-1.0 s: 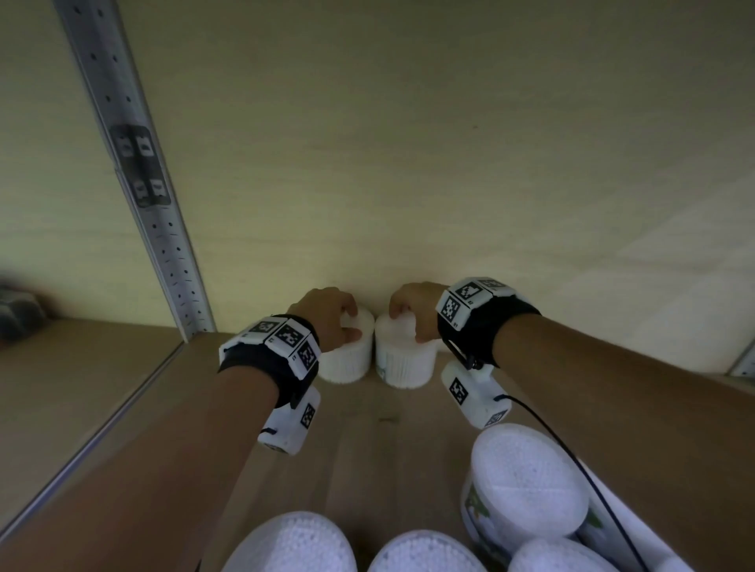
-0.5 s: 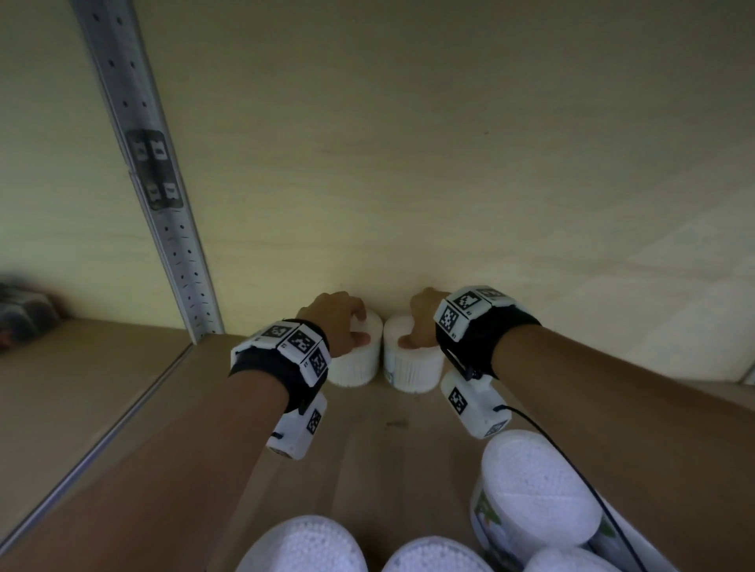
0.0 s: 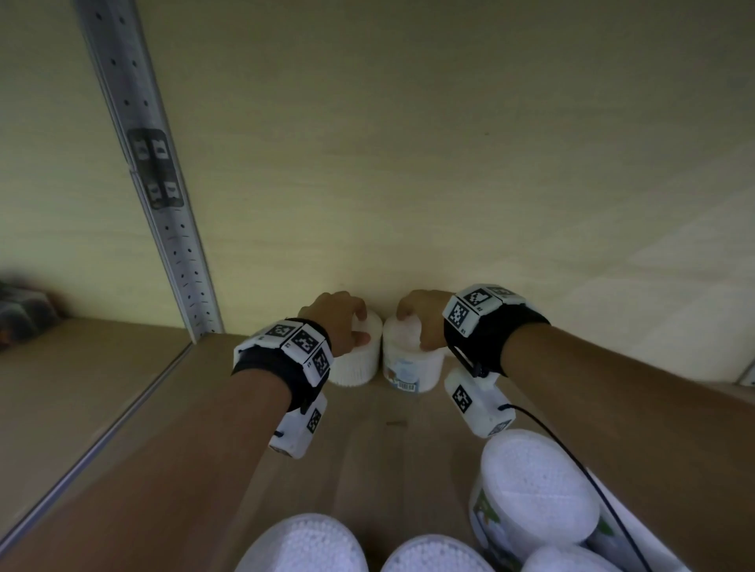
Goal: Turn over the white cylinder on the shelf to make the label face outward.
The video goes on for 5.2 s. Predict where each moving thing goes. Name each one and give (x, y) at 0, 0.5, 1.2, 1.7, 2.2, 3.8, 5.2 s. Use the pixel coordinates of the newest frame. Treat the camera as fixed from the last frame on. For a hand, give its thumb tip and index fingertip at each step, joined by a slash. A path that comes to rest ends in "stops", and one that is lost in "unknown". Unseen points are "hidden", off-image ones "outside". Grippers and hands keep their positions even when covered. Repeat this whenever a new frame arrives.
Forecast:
left hand: (367, 335)/(362, 317) (368, 335)/(363, 318) (368, 334)/(363, 317) (368, 334)/(364, 318) (368, 334)/(365, 318) (343, 331)/(371, 321) (367, 331)/(357, 311)
right hand: (421, 339)/(402, 311) (394, 344)/(421, 318) (406, 331)/(418, 314) (412, 344)/(413, 318) (399, 343)/(416, 324) unknown

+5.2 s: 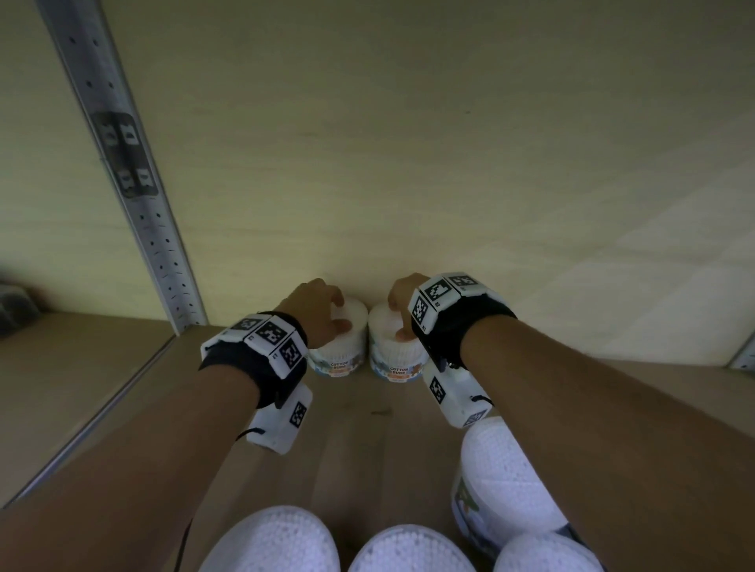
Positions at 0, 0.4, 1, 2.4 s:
white cylindrical cotton swab tub: (339, 342) (338, 343) (331, 367) (301, 479)
white cylindrical cotton swab tub: hidden hidden (393, 374) (394, 445)
left hand: (350, 320)/(340, 300) (342, 323)/(347, 303) (339, 351)/(344, 327) (301, 461)/(325, 410)

